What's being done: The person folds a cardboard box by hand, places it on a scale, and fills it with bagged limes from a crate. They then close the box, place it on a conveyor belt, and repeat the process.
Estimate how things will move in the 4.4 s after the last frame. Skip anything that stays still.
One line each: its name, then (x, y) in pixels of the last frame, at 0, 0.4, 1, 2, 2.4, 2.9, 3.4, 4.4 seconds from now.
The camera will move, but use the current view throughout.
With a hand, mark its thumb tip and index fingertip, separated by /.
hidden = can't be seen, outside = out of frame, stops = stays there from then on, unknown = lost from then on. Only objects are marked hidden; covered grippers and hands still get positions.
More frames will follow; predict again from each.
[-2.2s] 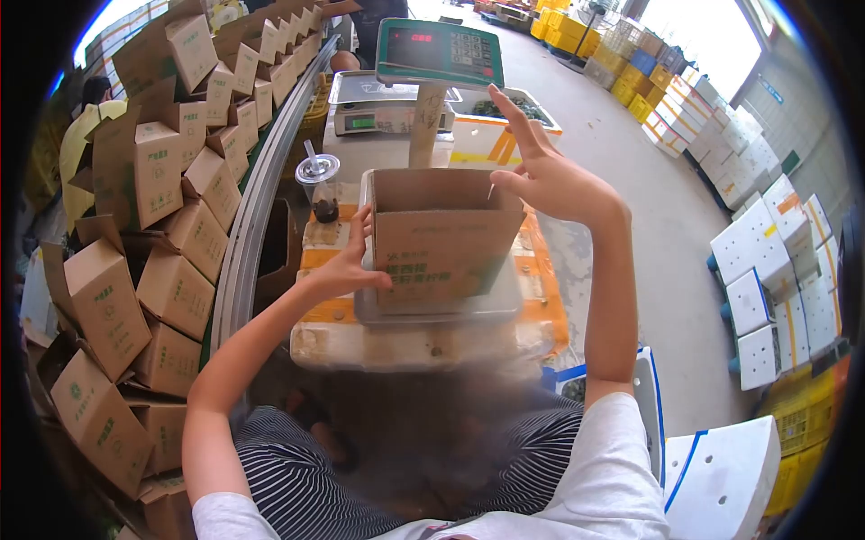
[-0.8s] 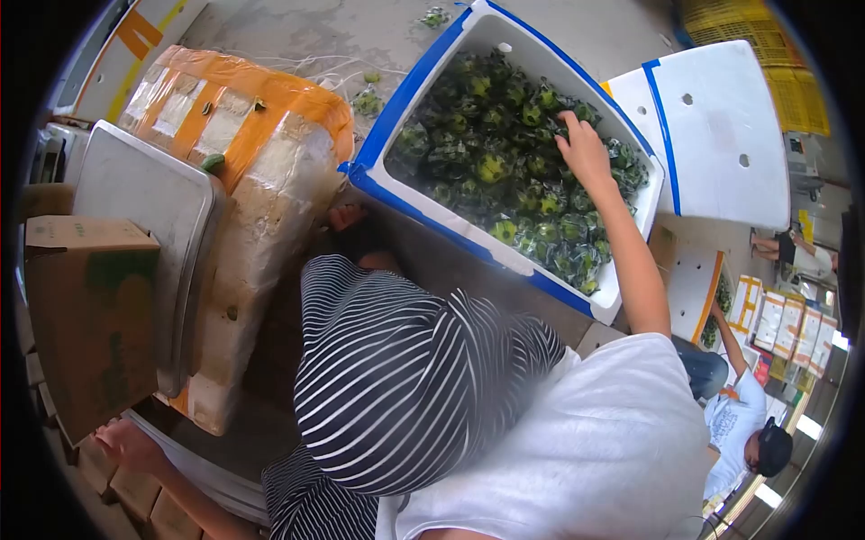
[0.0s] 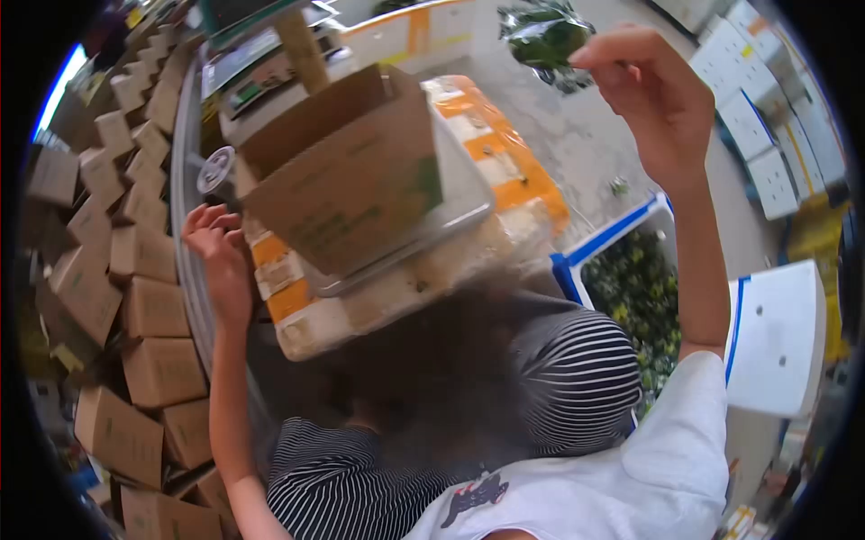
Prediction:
printed cardboard lime box: (345, 175) (345, 175) (345, 175) (352, 191) (343, 180) (371, 199) (394, 173) hidden
bagged lime: (545, 40) (281, 136) (281, 136) hidden hidden hidden hidden hidden
left hand: (206, 237)/(199, 209) (222, 260)/(205, 235) (207, 240)/(195, 216) (285, 204)/(284, 206) (278, 170)/(216, 160) (314, 195)/(257, 179) (333, 186)/(279, 184) unknown
right hand: (603, 111)/(590, 101) (275, 87)/(265, 101) outside (295, 138)/(333, 130) (300, 100)/(313, 83) (343, 140)/(361, 139) (410, 105)/(398, 98) (348, 377)/(298, 383)

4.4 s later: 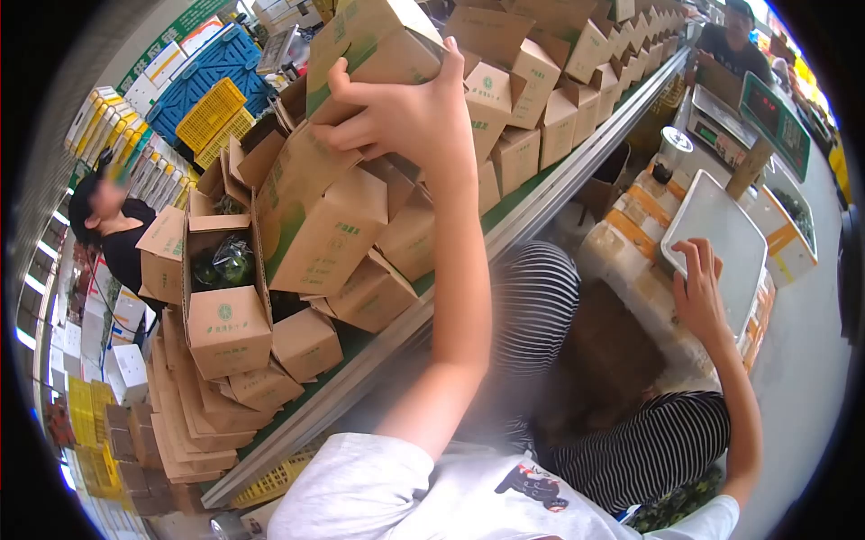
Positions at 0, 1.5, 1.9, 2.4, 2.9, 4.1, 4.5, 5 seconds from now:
flat folding cardboard box: hidden hidden hidden (607, 369) (614, 372) (783, 222) (754, 269) (748, 266)
left hand: (450, 50)/(334, 75) (576, 340)/(591, 349) (567, 342)/(582, 351) (573, 343)/(591, 358) (591, 365)/(608, 365) (751, 256)/(781, 218) (750, 292)/(772, 239) (735, 257)/(766, 224)
right hand: (684, 279)/(679, 248) (643, 350)/(641, 344) (612, 382)/(628, 350) (612, 383)/(630, 350) (616, 379)/(630, 349) (790, 234)/(789, 234) (784, 234)/(764, 231) (768, 233)/(754, 225)

